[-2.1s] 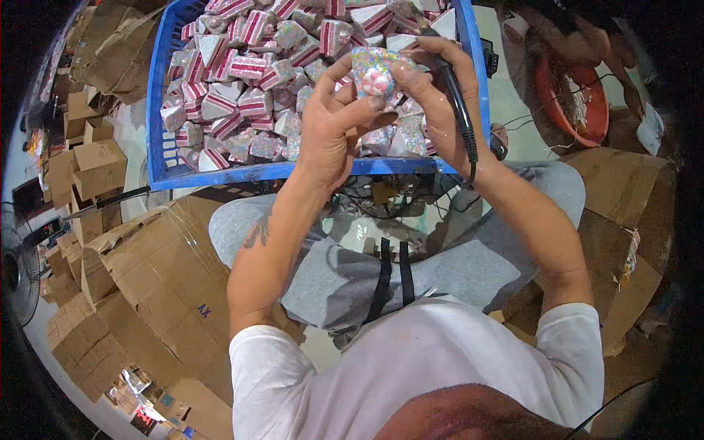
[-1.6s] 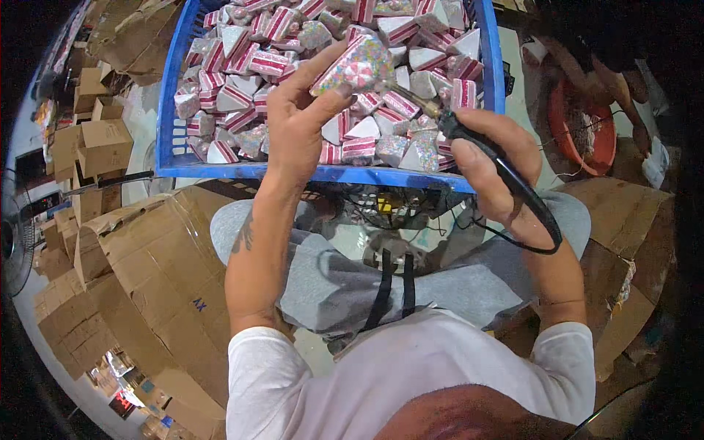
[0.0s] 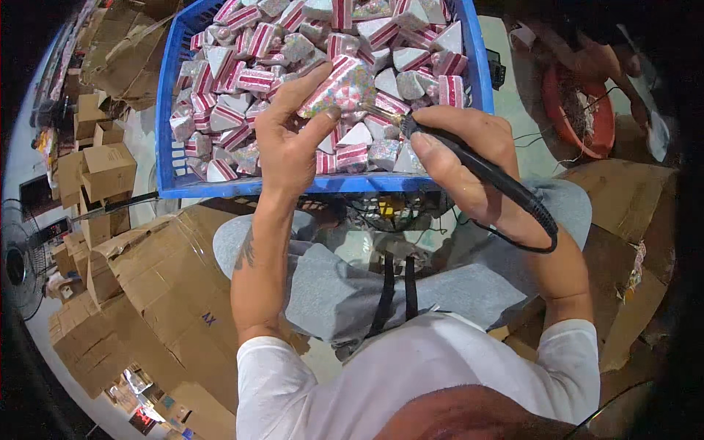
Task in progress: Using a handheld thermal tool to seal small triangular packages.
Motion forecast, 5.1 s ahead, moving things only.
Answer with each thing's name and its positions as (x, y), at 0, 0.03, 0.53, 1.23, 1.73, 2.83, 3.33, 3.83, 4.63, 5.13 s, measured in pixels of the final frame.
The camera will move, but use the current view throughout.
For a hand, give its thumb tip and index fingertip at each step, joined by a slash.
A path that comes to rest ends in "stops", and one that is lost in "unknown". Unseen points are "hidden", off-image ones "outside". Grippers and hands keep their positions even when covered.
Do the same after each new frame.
black corded thermal tool: (460, 152) (460, 152) (469, 149) (510, 96) (518, 65) hidden (455, 140) (450, 152) (443, 151) (445, 147)
triangular cake-slice package: (341, 88) (342, 88) (342, 87) (224, 131) hidden hidden hidden hidden hidden hidden
triangular cake-slice package: hidden hidden hidden hidden hidden (441, 85) (334, 101) stops
left hand: (334, 113)/(327, 72) (335, 113)/(328, 71) (332, 112)/(325, 69) (199, 182)/(189, 138) (288, 102)/(276, 85) (445, 84)/(441, 64) (318, 83)/(316, 73) (331, 83)/(317, 75) (338, 87)/(314, 78) (344, 87)/(316, 77)
right hand: (420, 148)/(423, 120) (420, 147)/(423, 119) (430, 148)/(434, 118) (499, 82)/(482, 62) (507, 78)/(490, 57) (444, 63)/(437, 30) (434, 144)/(433, 108) (420, 159)/(420, 124) (413, 159)/(412, 127) (416, 153)/(414, 123)

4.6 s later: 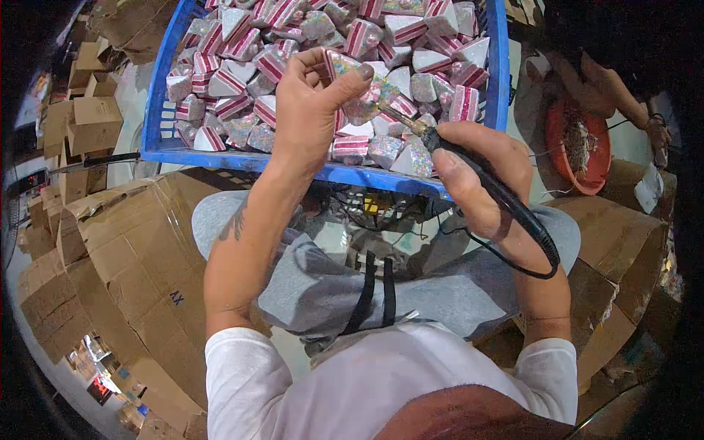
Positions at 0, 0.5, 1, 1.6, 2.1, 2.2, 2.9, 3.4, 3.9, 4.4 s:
black corded thermal tool: (470, 163) (472, 160) (487, 160) (533, 154) (550, 129) (537, 116) (494, 110) (474, 109) (505, 172) (501, 169)
triangular cake-slice package: (361, 86) (362, 88) (367, 89) (371, 85) (68, 346) (119, 354) hidden hidden hidden hidden
triangular cake-slice package: hidden hidden hidden hidden hidden hidden (357, 84) (416, 118) (379, 80) (376, 75)
left hand: (367, 72)/(337, 57) (373, 73)/(340, 56) (368, 71)/(342, 57) (359, 65)/(341, 55) (54, 303)/(42, 321) (158, 156)/(113, 138) (350, 75)/(368, 64) (403, 88)/(420, 90) (371, 66)/(369, 51) (370, 64)/(365, 44)
right hand: (437, 165)/(443, 131) (441, 159)/(446, 128) (459, 161)/(460, 125) (510, 146)/(507, 110) (552, 115)/(533, 86) (534, 104)/(519, 80) (469, 90)/(466, 65) (439, 81)/(439, 61) (472, 181)/(481, 136) (470, 178)/(470, 139)

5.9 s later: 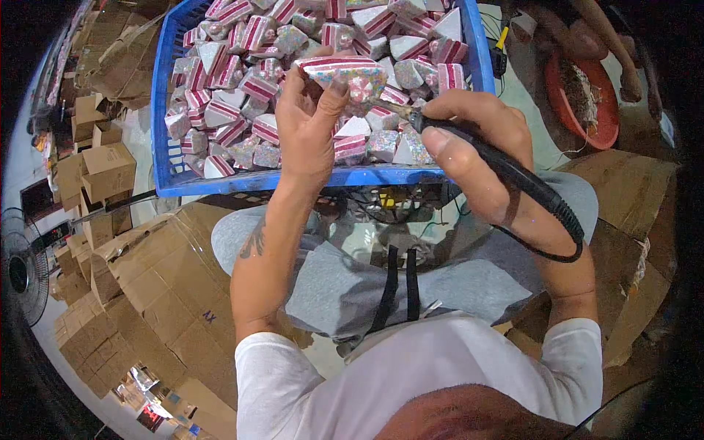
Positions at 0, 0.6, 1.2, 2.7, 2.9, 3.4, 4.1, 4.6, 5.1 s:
black corded thermal tool: (471, 141) (479, 139) (510, 120) (447, 75) (428, 79) (456, 143) (452, 135) stops
triangular cake-slice package: (348, 80) (348, 79) (328, 85) hidden hidden hidden hidden hidden hidden
triangular cake-slice package: hidden hidden hidden (400, 108) (386, 115) (336, 87) stops
left hand: (343, 78)/(333, 55) (337, 76)/(333, 55) (295, 85)/(303, 66) (373, 103)/(395, 94) (373, 98)/(385, 89) (331, 86)/(315, 77) (332, 81)/(312, 73) (336, 85)/(310, 75) (339, 84)/(312, 73)
right hand: (439, 147)/(433, 111) (443, 142)/(436, 112) (489, 112)/(473, 76) (401, 60)/(403, 35) (390, 70)/(381, 43) (423, 149)/(420, 113) (422, 143)/(417, 108) (415, 141)/(413, 109) (413, 139)/(413, 111)

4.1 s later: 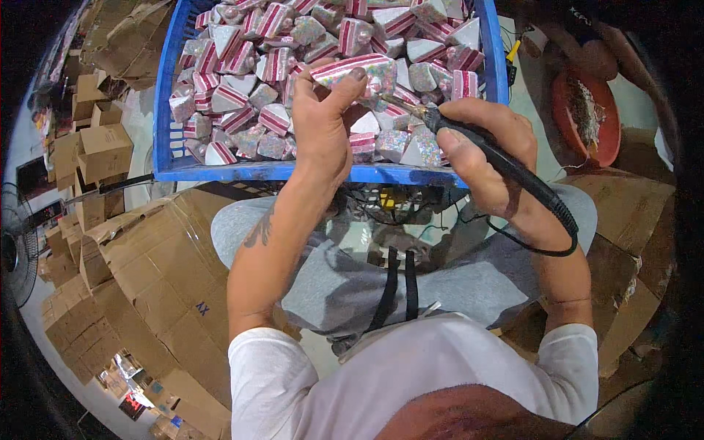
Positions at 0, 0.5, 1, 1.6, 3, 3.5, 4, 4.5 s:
black corded thermal tool: (477, 140) (475, 141) (475, 139) (484, 140) (531, 93) (460, 86) stops
triangular cake-slice package: hidden hidden hidden hidden (364, 72) (415, 94) (413, 125) (425, 144)
left hand: (358, 74)/(335, 64) (361, 78)/(332, 66) (365, 77)/(335, 64) (366, 77)/(340, 63) (365, 99)/(368, 92) (412, 120)/(405, 65) (407, 102)/(414, 97) (417, 106)/(432, 115)
right hand: (448, 144)/(445, 110) (442, 141)/(442, 111) (440, 140)/(442, 113) (448, 137)/(448, 109) (512, 72)/(494, 57) (433, 69)/(437, 45) (415, 51)/(415, 32) (423, 50)/(422, 28)

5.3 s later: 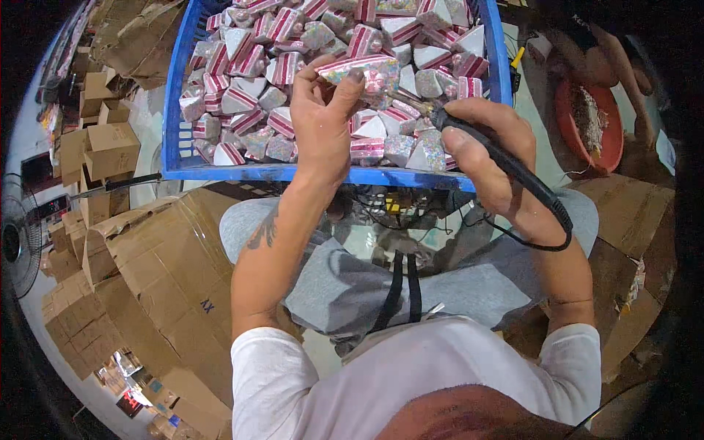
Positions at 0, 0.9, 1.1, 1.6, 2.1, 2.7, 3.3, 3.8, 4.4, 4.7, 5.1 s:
black corded thermal tool: (482, 141) (484, 141) (482, 142) (489, 142) (528, 138) (545, 108) (525, 95) (469, 93) (485, 93) (493, 141) (484, 148)
triangular cake-slice package: (365, 77) (367, 79) (370, 78) (368, 79) (368, 80) (163, 353) hidden hidden hidden hidden hidden
triangular cake-slice package: hidden hidden hidden hidden hidden hidden (328, 105) (415, 95) (397, 90) (357, 78) (362, 78)
left hand: (357, 75)/(334, 62) (368, 84)/(337, 61) (372, 84)/(339, 60) (367, 82)/(336, 62) (357, 78)/(339, 61) (157, 203)/(122, 188) (335, 116)/(328, 110) (429, 102)/(416, 79) (384, 66)/(371, 62) (350, 63)/(343, 62) (360, 71)/(347, 68)
right hand: (449, 141)/(450, 110) (449, 140)/(451, 111) (449, 137)/(450, 112) (455, 140)/(457, 113) (502, 122)/(496, 97) (533, 87)/(514, 63) (500, 75)/(484, 62) (442, 69)/(453, 48) (459, 76)/(457, 47) (468, 145)/(463, 106) (457, 154)/(455, 118)

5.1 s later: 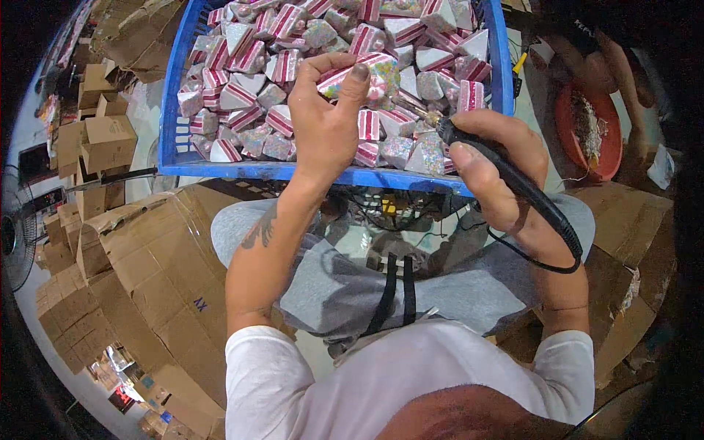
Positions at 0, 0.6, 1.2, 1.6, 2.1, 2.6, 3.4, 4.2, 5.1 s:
black corded thermal tool: (486, 154) (485, 153) (485, 154) (484, 153) (494, 154) (543, 138) (542, 101) (492, 78) (475, 84)
triangular cake-slice package: hidden hidden hidden hidden hidden hidden (327, 108) (434, 91) (422, 136)
left hand: (363, 71)/(349, 68) (366, 72)/(351, 67) (369, 76)/(352, 70) (379, 77)/(359, 68) (370, 75)/(358, 72) (358, 73)/(358, 70) (323, 107)/(325, 90) (432, 92)/(441, 93) (422, 117)/(422, 100)
right hand: (459, 159)/(458, 123) (458, 156)/(455, 122) (455, 154)/(452, 120) (454, 151)/(451, 117) (460, 154)/(462, 121) (522, 122)/(508, 95) (526, 79)/(507, 63) (470, 45)/(471, 30) (447, 37)/(441, 29)

